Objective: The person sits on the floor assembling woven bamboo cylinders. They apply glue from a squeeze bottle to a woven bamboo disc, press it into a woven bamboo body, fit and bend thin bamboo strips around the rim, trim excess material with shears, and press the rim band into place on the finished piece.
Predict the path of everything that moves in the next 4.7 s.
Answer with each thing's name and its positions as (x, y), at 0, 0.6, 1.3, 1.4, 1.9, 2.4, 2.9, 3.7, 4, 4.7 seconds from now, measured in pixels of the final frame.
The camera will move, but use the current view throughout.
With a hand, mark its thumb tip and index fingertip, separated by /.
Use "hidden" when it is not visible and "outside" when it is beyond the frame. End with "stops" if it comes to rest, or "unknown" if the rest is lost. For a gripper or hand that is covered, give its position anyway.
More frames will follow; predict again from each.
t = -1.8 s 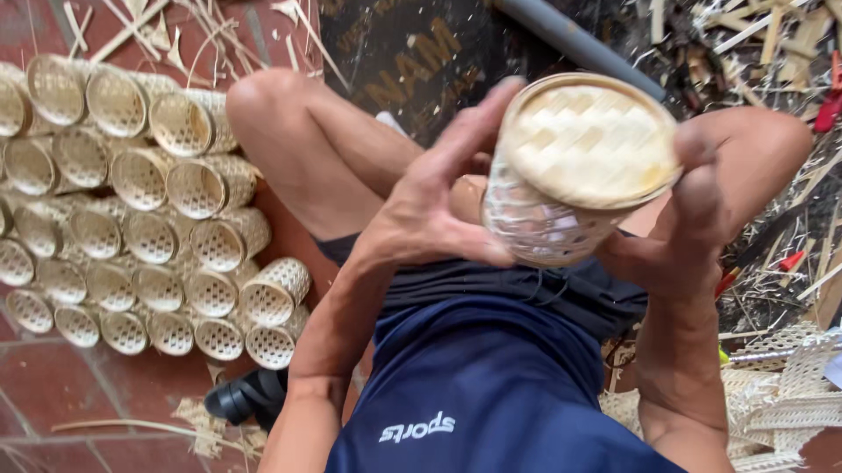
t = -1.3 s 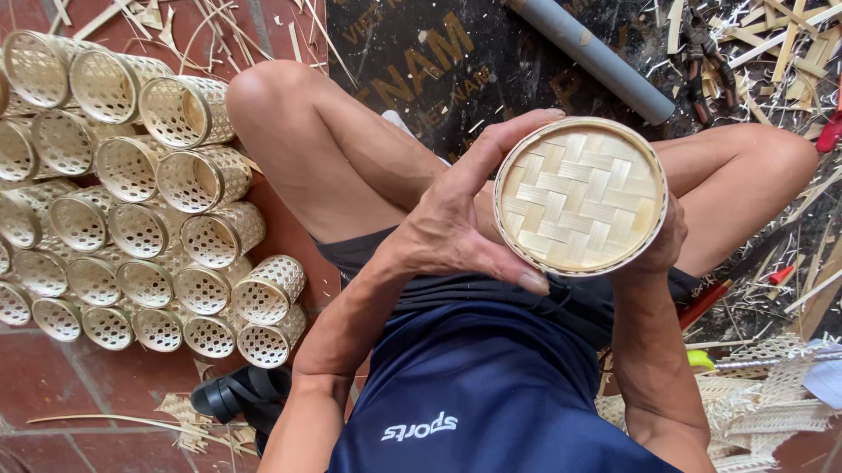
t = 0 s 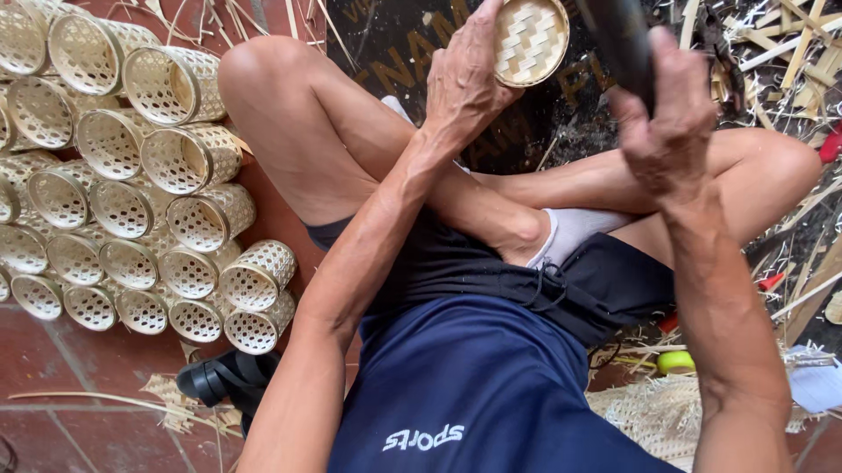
woven bamboo basket: (529, 41) (527, 40) (534, 29) (530, 43) (477, 16) (523, 193) (540, 262) (472, 253) (486, 247) (492, 243)
grey plastic pipe: (621, 46) (578, 52) (625, 143) stops
glue bottle with red nozzle: hidden hidden hidden hidden outside (639, 248) (590, 254) (577, 298) (582, 290) (550, 290)
left hand: (519, 73)/outside (525, 73)/outside (549, 95)/outside (545, 112)/outside (378, 41)/(464, 15) (419, 201)/(504, 179) (456, 256)/(522, 248) (409, 222)/(433, 213) (411, 241)/(453, 215) (428, 238)/(479, 218)
right hand: (632, 91)/(656, 40) (577, 111)/(614, 50) unknown

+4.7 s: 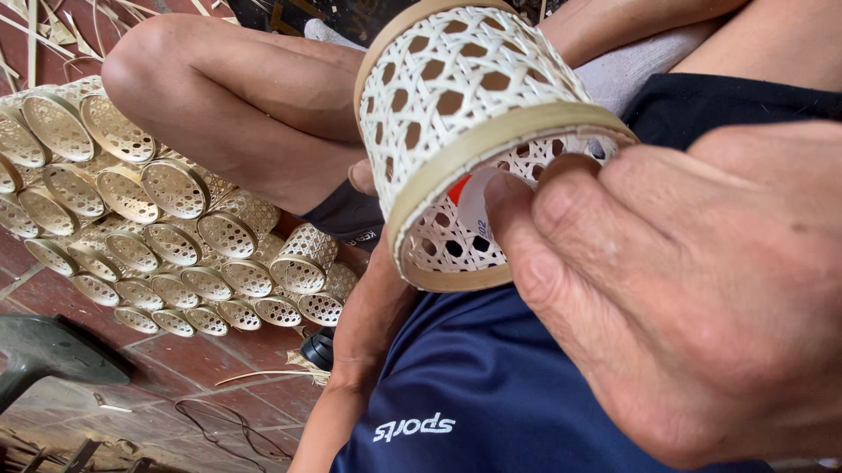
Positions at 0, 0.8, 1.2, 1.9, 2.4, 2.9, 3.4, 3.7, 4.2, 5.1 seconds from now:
woven bamboo basket: (484, 142) (508, 144) outside (480, 72) (503, 115) (517, 171) (517, 153) (448, 84) (418, 89) (373, 76)
glue bottle with red nozzle: (482, 204) (486, 123) (639, 17) (647, 22) (737, 58) (721, 116) (763, 142) (749, 213) (785, 191) (797, 88)
left hand: (390, 170)/(462, 114) (418, 152)/(512, 120) (351, 136)/outside (513, 179)/outside (485, 233)/(416, 13) (467, 272)/(442, 15) (488, 262)/outside (462, 212)/(224, 31) (453, 207)/(186, 19) (475, 156)/(196, 7)
right hand: (557, 270)/(505, 168) (575, 185)/(521, 74) (593, 80)/outside (644, 66)/outside (702, 122)/(742, 9) (702, 181)/(732, 47) (773, 213)/(780, 85) (732, 281)/(780, 212) (784, 259)/(814, 160) (730, 125)/(765, 9)

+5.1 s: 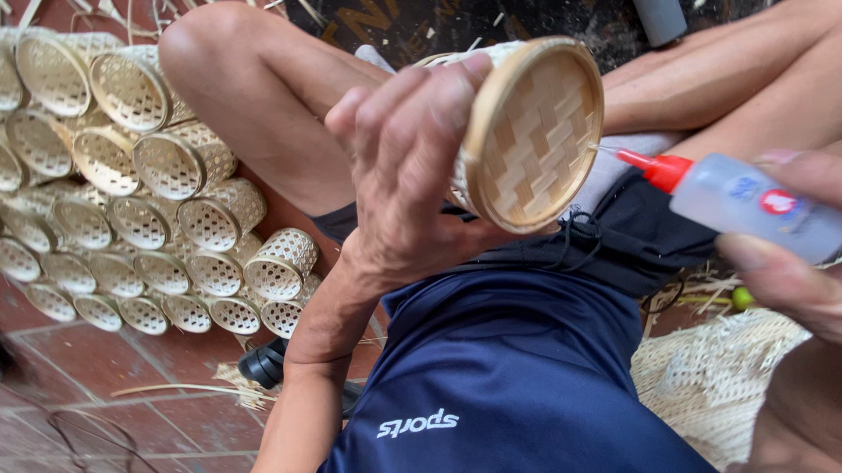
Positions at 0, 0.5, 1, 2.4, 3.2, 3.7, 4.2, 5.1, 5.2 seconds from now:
woven bamboo basket: (520, 134) (62, 221) (234, 182) (258, 216) stops
grey plastic pipe: (659, 20) (659, 20) (659, 20) (659, 20) (659, 20) outside outside outside outside
glue bottle with red nozzle: (750, 205) hidden hidden outside hidden hidden outside stops
woven cane mesh strip: hidden hidden hidden hidden hidden hidden hidden (824, 368) outside
left hand: (546, 205)/(442, 62) outside/(1, 218) (262, 196)/(203, 177) (286, 203)/(266, 190) (531, 68)/(522, 57) (650, 95)/(628, 85) outside (373, 52)/(362, 16) (370, 58)/(356, 24)
right hand: (706, 220)/(734, 149) (600, 2)/outside outside outside unknown

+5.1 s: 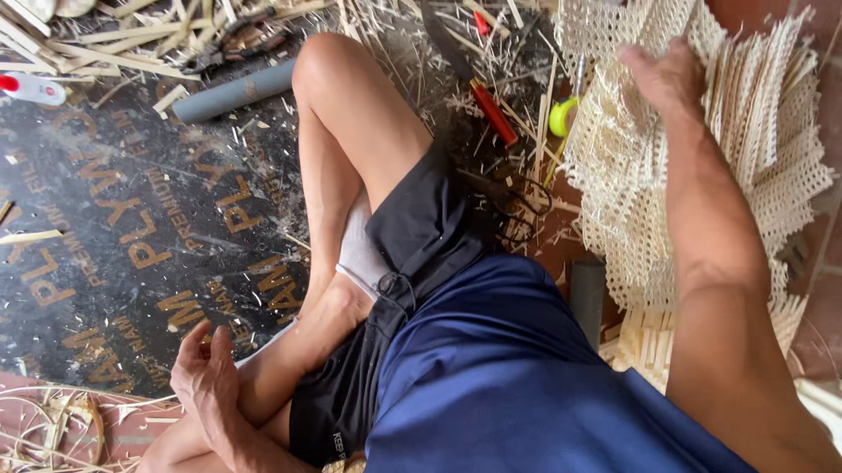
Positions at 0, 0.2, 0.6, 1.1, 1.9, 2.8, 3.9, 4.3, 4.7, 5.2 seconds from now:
woven cane mesh strip: (651, 46) (650, 25) (412, 127) (177, 257) (143, 197) (232, 171) (267, 203) (254, 196) (230, 181) (249, 200)
dark metal shears: (507, 196) (507, 196) hidden hidden hidden hidden hidden (502, 168) (424, 174) (419, 157)
left hand: (222, 332)/(204, 327) (225, 335)/(207, 331) (310, 196)/(251, 166) (256, 216)/(243, 191) (201, 198)/(199, 179) (270, 235)/(245, 197) (325, 193)/(334, 181) (310, 164)/(323, 148) (314, 150)/(318, 118) (339, 162)/(345, 126)
right hand: (641, 66)/(643, 77) (669, 47)/(679, 39) (467, 184)/(451, 164) (305, 259)/(307, 268) (255, 129)/(252, 128) outside (518, 196)/(507, 158) (504, 195)/(508, 170) (425, 217)/(392, 160) (417, 208)/(399, 179)

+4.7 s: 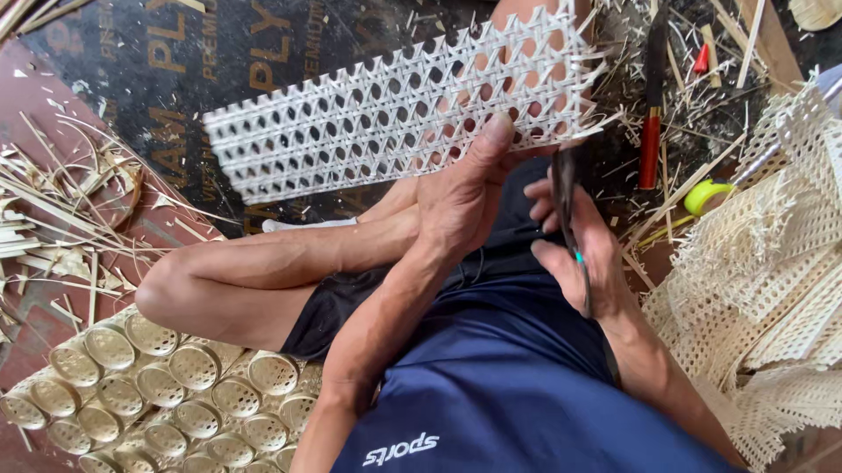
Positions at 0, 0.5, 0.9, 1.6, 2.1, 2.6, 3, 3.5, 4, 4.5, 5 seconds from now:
woven cane mesh strip: (401, 110) (404, 137) (406, 167) (406, 147) (457, 164) (375, 212) (421, 235) (415, 233) (330, 167) (315, 147) (294, 139)
dark metal shears: (568, 210) (574, 191) (583, 199) (641, 163) hidden hidden hidden hidden hidden hidden hidden
left hand: (496, 129)/(514, 97) (509, 155)/(529, 119) (516, 180)/(533, 150) (504, 161)/(521, 145) (481, 203)/(509, 175) (338, 183)/(340, 155) (402, 242)/(403, 194) (394, 302)/(398, 218) (341, 223)/(341, 208) (325, 209)/(304, 190) (303, 195)/(301, 183)
right hand: (541, 249)/(548, 177) (540, 235)/(539, 197) (550, 236)/(545, 204) (613, 192)/(623, 184) (528, 198)/(513, 163) (454, 248)/(445, 220) (420, 216)/(406, 216) (437, 215)/(428, 199) (370, 189)/(377, 168) (345, 175)/(350, 183) (330, 162)/(323, 167)

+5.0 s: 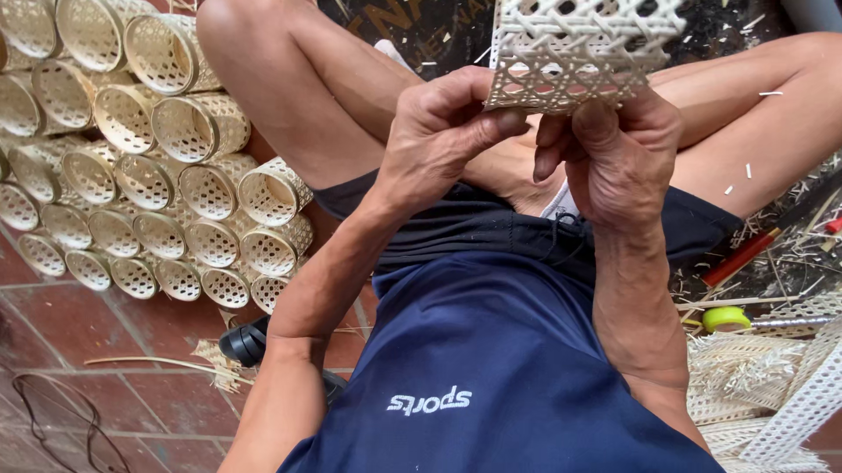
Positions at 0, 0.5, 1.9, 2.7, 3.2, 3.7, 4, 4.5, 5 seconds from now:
woven cane mesh strip: (579, 53) (571, 44) (470, 79) (503, 84) (585, 75) (535, 47) (532, 66) (559, 7) (563, 73)
left hand: (517, 115)/(526, 100) (521, 109)/(532, 87) (475, 111)/(485, 124) (466, 125)/(476, 113) (580, 144)/outside (538, 117)/outside (535, 122)/outside (547, 70)/outside (550, 121)/(577, 1)
right hand: (601, 117)/(565, 106) (577, 112)/(554, 97) (467, 123)/(472, 70) (521, 135)/(544, 129) (553, 129)/(570, 114) (567, 77)/outside (600, 84)/(616, 33) outside unknown

